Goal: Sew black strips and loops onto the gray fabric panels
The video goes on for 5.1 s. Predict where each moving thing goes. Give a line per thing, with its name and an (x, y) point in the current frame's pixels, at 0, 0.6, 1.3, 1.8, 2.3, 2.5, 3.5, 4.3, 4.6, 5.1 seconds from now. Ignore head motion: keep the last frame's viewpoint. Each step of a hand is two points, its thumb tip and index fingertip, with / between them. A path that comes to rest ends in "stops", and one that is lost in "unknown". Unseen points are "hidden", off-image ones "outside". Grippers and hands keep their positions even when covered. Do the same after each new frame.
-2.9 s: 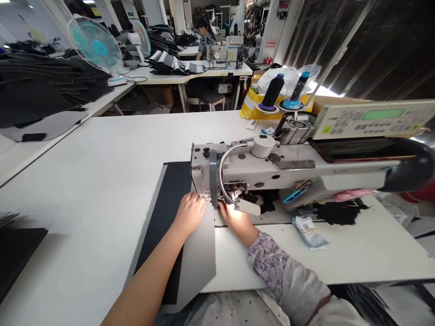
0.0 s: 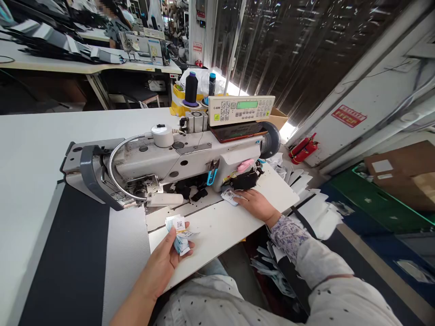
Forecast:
gray fabric panel with black band: (85, 258) (85, 258) (85, 258) (85, 258) (85, 258) (87, 259) (79, 275) (81, 273) (86, 265) (86, 248)
thick banded bundle of labels: (179, 235) (186, 237) (180, 238) (201, 232) (275, 191) (265, 191) (268, 194) stops
single white printed label: hidden hidden hidden hidden hidden hidden (152, 224) (136, 220) hidden hidden
left hand: (175, 229)/(186, 225) (179, 230)/(192, 224) (175, 232)/(186, 228) (194, 225)/(205, 219) (181, 243)/(187, 230) (145, 258)/(147, 242) (140, 228)/(147, 240) (132, 228)/(138, 223) (132, 222)/(137, 220) (128, 218)/(133, 219)
right hand: (240, 201)/(232, 199) (195, 244)/(192, 239) (240, 205)/(231, 203) (219, 242)/(217, 223) (277, 201)/(275, 193) (261, 197)/(259, 189) (160, 233)/(161, 235) (139, 232)/(134, 228) (167, 213)/(167, 212) (169, 216)/(169, 213)

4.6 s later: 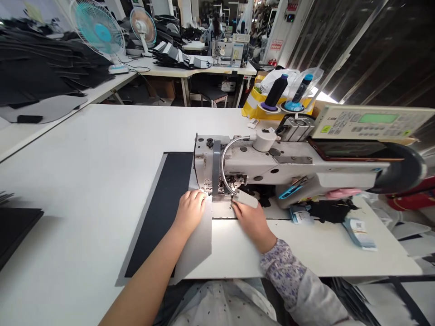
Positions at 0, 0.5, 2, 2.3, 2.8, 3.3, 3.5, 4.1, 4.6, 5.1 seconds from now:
gray fabric panel with black band: (170, 216) (172, 202) (175, 215) (175, 213) (170, 206) (171, 200) (174, 187) (175, 168) (175, 169) (151, 214)
small black fabric loop: hidden (234, 207) (231, 208) (218, 219) (211, 197) hidden hidden hidden hidden (190, 178)
left hand: (205, 200)/(206, 198) (202, 194)/(204, 197) (225, 207)/(225, 209) (211, 216)/(211, 219) (202, 206)/(209, 200) (202, 203)/(208, 199) (201, 196)/(203, 199) unknown
right hand: (233, 204)/(231, 202) (233, 206)/(232, 204) (235, 204)/(230, 201) (219, 220)/(223, 214) (218, 201)/(212, 202) unknown

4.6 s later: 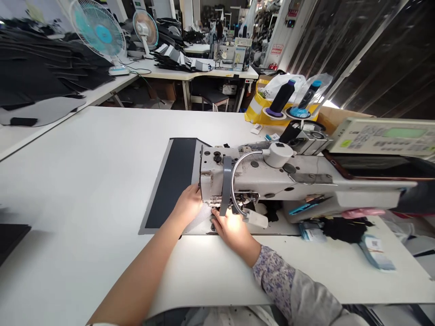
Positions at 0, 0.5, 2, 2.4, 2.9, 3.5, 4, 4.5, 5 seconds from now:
gray fabric panel with black band: (178, 183) (157, 221) (153, 226) (158, 224) (157, 222) (161, 201) (162, 190) (156, 193) (134, 240)
right hand: (215, 220)/(213, 210) (218, 222)/(217, 220) (219, 238)/(224, 242) (221, 240)/(222, 244) (218, 240)/(220, 244) (215, 224)/(214, 220) (216, 216)/(216, 211) (215, 214)/(219, 212) (219, 214)/(218, 216)

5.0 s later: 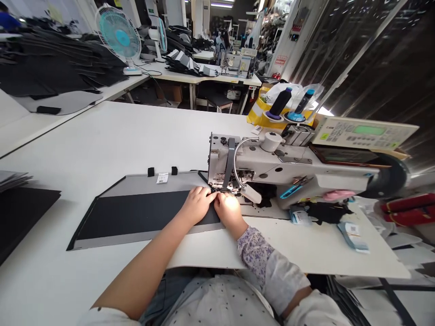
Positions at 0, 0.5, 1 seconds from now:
right hand: (219, 197)/(218, 199) (215, 200)/(214, 201) (207, 225)/(215, 197)

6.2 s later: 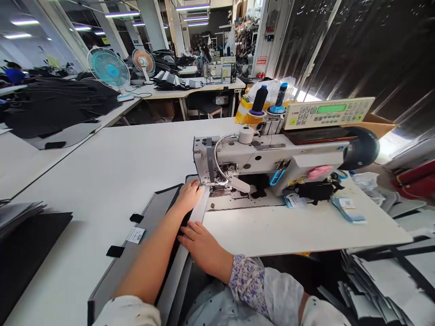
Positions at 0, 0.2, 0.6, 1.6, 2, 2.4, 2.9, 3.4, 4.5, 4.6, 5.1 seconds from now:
gray fabric panel with black band: (146, 249) (144, 255) (146, 261) (159, 258) (162, 259) (165, 253) (171, 243) (175, 223) (183, 187) (183, 186) (184, 172)
long gray and black fabric piece: (187, 240) (189, 242) (190, 254) (198, 259) (200, 264) (201, 259) (204, 258) (203, 244) (206, 191) stops
left hand: (198, 189)/(200, 186) (203, 189)/(203, 189) (204, 191)/(203, 193) (206, 190)/(206, 189) (204, 201)/(213, 195) (203, 203)/(212, 195) (207, 201)/(212, 195) (207, 206)/(210, 199) (202, 210)/(210, 203) (203, 211)/(210, 205) (204, 202)/(208, 199)
right hand: (188, 248)/(177, 239) (188, 256)/(177, 247) (199, 267)/(196, 263) (208, 265)/(205, 264) (210, 261)/(209, 262) (213, 252)/(212, 255) (213, 234)/(214, 238) (213, 228)/(212, 232) (215, 227)/(208, 226) (215, 223)/(210, 224) (213, 205)/(209, 202)

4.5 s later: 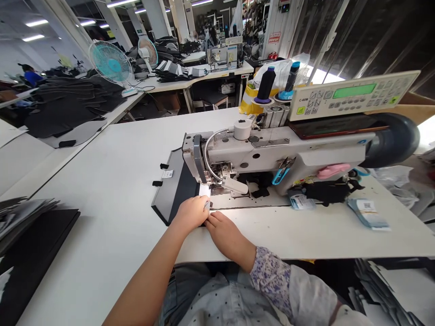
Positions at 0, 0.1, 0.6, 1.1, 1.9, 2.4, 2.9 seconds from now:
gray fabric panel with black band: (179, 186) (179, 185) (181, 170) (179, 163) (173, 170) (160, 180) (163, 173)
long gray and black fabric piece: (204, 190) (204, 190) (204, 189) (200, 172) (191, 160) (181, 172) (182, 161)
left hand: (199, 210)/(208, 202) (200, 211)/(208, 204) (201, 201)/(207, 198) (198, 197)/(206, 190) (203, 196)/(204, 193) (186, 202)/(185, 191) (190, 200)/(199, 191)
right hand: (212, 227)/(205, 225) (212, 223)/(207, 223) (211, 204)/(207, 201) (213, 205)/(208, 202) (214, 208)/(207, 206) (213, 209)/(209, 209) (269, 179)/(275, 180)

